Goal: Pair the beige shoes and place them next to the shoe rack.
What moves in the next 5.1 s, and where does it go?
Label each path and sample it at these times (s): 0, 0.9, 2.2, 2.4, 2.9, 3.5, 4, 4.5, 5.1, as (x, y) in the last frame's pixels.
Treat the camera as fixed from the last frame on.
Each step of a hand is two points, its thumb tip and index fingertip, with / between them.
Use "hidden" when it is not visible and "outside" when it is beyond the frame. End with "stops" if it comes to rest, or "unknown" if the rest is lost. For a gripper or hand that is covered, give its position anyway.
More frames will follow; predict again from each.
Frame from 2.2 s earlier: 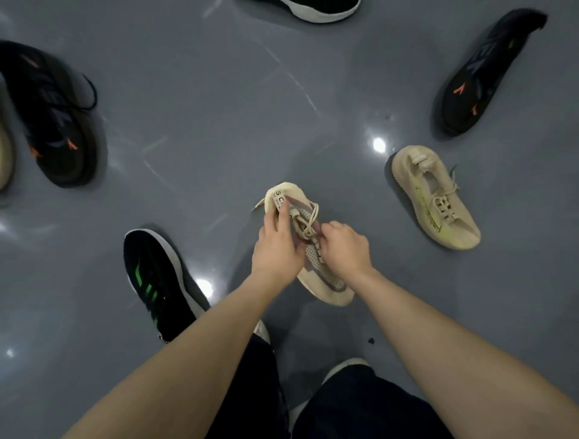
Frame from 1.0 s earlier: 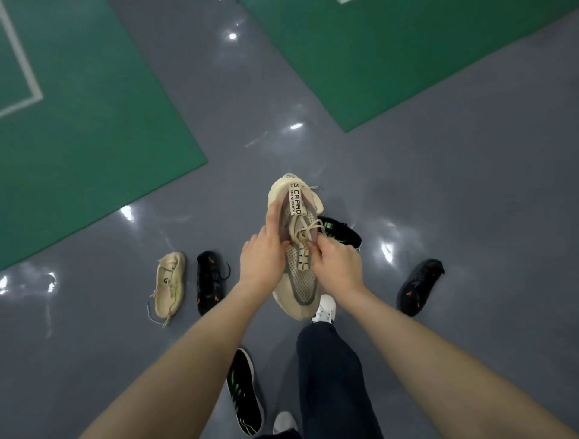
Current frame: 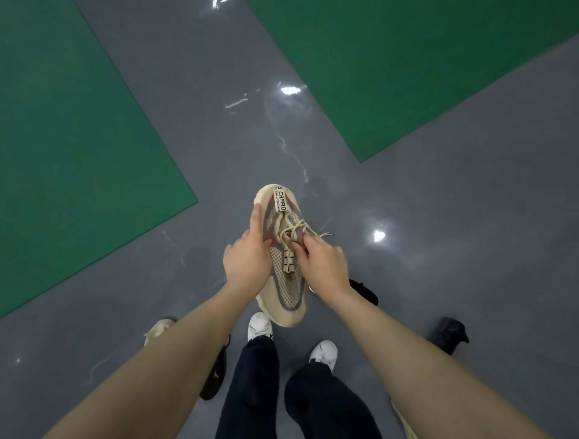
beige mesh sneaker with pink and grey trim: (283, 255) (275, 242) (378, 223) (416, 242) outside hidden hidden hidden hidden
beige mesh sneaker with pink and grey trim: hidden (305, 234) (414, 235) (462, 257) outside outside hidden hidden hidden
left hand: (266, 235)/(253, 200) (267, 234)/(258, 218) (367, 198)/(366, 164) (404, 210)/(412, 168) (573, 402)/outside outside unknown
right hand: (296, 239)/(302, 247) (301, 252)/(314, 236) (413, 233)/(413, 227) (461, 254)/(460, 247) outside outside unknown

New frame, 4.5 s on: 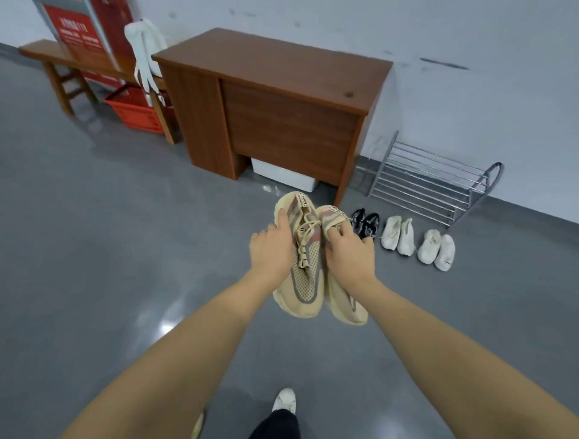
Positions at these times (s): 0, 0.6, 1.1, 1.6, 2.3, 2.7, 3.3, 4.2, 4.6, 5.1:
beige mesh sneaker with pink and grey trim: (300, 255) (393, 207) (436, 198) (423, 203) (414, 236) (399, 267) (382, 279) stops
beige mesh sneaker with pink and grey trim: (341, 263) (440, 204) (482, 192) (459, 197) (440, 232) (426, 263) (402, 274) (402, 282) stops
left hand: (277, 239)/(276, 206) (390, 183)/(391, 159) (441, 171)/(436, 155) (422, 177)/(421, 164) (414, 215)/(413, 203) (400, 247)/(399, 237) (384, 263)/(384, 256) (403, 224)/(397, 221) (393, 209)/(388, 208) (405, 228)/(395, 227)
right hand: (333, 244)/(331, 241) (430, 193)/(427, 191) (470, 181)/(467, 181) (451, 183)/(450, 185) (438, 223)/(436, 223) (425, 254)/(423, 253) (400, 268)/(399, 265) (421, 230)/(419, 229) (417, 209)/(412, 209) (422, 219)/(416, 220)

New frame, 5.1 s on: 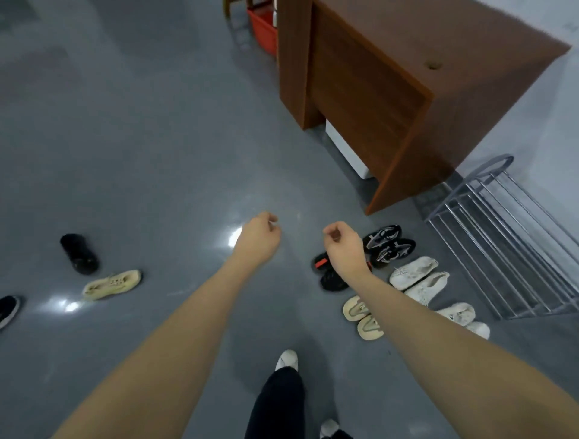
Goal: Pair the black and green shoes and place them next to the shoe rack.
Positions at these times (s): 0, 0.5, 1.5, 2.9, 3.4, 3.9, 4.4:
left hand: (274, 224)/(275, 219) (158, 365)/(161, 348) outside outside outside outside outside
right hand: (329, 238)/(323, 234) (245, 329)/(237, 329) outside outside outside/(58, 436) outside outside

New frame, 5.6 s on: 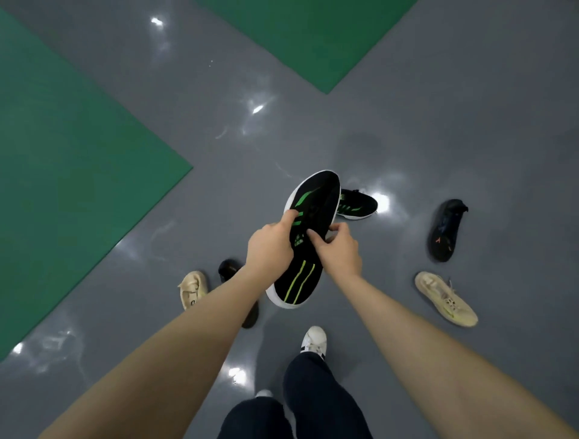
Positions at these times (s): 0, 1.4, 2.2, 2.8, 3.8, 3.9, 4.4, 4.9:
black sneaker with green stripes: (306, 237) (362, 220) (373, 211) (429, 179) outside outside outside hidden
black sneaker with green stripes: (355, 205) (346, 200) (356, 190) (412, 133) outside outside outside hidden
left hand: (283, 234)/(296, 207) (330, 204)/(338, 197) (338, 191)/(345, 185) (386, 129)/(394, 126) outside outside outside unknown
right hand: (312, 227)/(328, 228) (366, 225)/(373, 221) (381, 219)/(385, 212) (447, 190)/(452, 173) outside outside unknown

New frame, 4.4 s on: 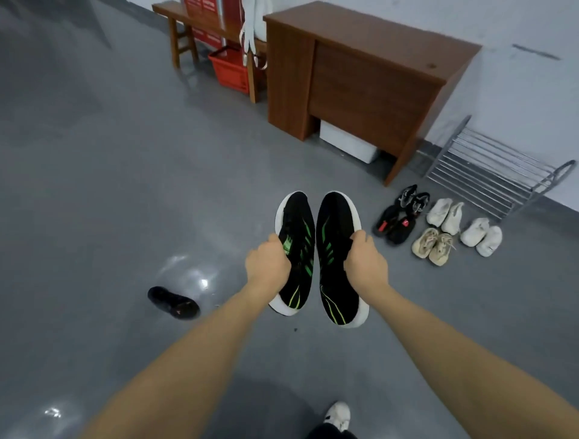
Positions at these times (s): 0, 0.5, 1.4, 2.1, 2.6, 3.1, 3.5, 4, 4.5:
black sneaker with green stripes: (340, 259) (462, 230) (542, 183) outside (538, 211) (508, 250) (488, 264) (475, 270) (476, 270)
black sneaker with green stripes: (293, 253) (402, 221) (483, 178) (524, 189) (496, 212) (476, 248) (464, 260) (451, 264) (451, 262)
left hand: (271, 250)/(274, 250) (398, 214)/(399, 209) (490, 157)/(487, 159) (535, 169)/(532, 171) (504, 192)/(500, 195) (479, 233)/(477, 234) (467, 246)/(467, 249) (457, 258)/(453, 256) (481, 233)/(475, 230)
right hand: (359, 254)/(355, 245) (486, 223)/(480, 215) (559, 180)/(554, 176) outside (554, 210)/(546, 208) (522, 251)/(516, 248) (503, 267)/(500, 264) (484, 271)/(481, 270) (501, 241)/(495, 239)

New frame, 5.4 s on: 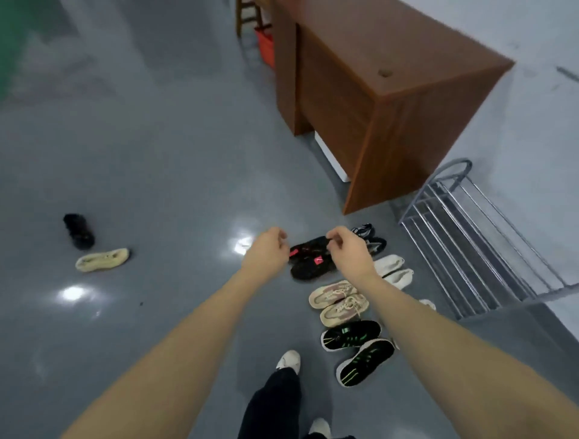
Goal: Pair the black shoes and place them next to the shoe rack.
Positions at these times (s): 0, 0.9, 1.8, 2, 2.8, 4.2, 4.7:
left hand: (284, 239)/(286, 234) outside outside outside outside outside outside
right hand: (335, 243)/(329, 240) outside outside outside outside outside outside

